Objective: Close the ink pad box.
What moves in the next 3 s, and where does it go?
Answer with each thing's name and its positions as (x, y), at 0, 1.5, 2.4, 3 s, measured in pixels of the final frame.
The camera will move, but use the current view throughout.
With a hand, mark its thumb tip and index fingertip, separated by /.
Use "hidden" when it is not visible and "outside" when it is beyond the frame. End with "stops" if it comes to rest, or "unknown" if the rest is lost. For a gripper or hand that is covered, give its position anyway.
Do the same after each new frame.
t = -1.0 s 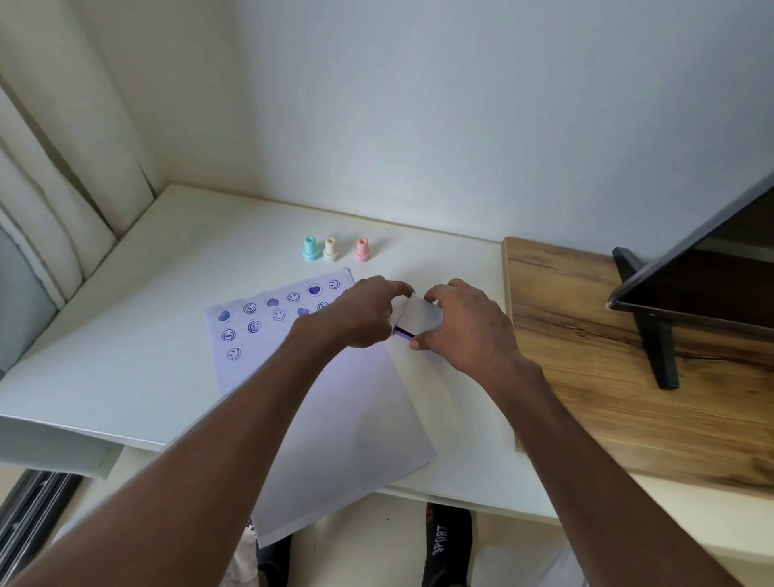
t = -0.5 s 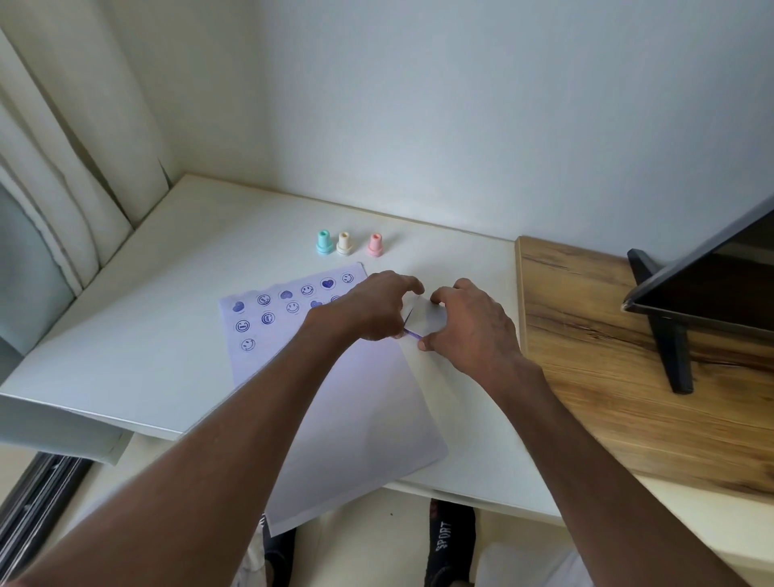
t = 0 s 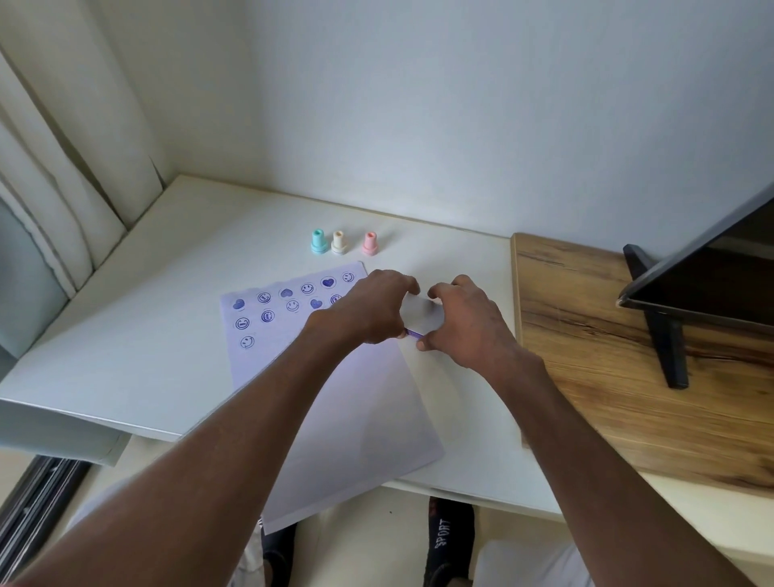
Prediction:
ink pad box with translucent lid: (422, 316) (435, 309) (431, 309) (434, 291)
left hand: (405, 330)/(413, 289) (409, 323)/(409, 285) (408, 325)/(406, 289) (400, 344)/(378, 298)
right hand: (419, 343)/(435, 296) (448, 338)/(454, 295) (444, 326)/(438, 304) (452, 308)/(444, 284)

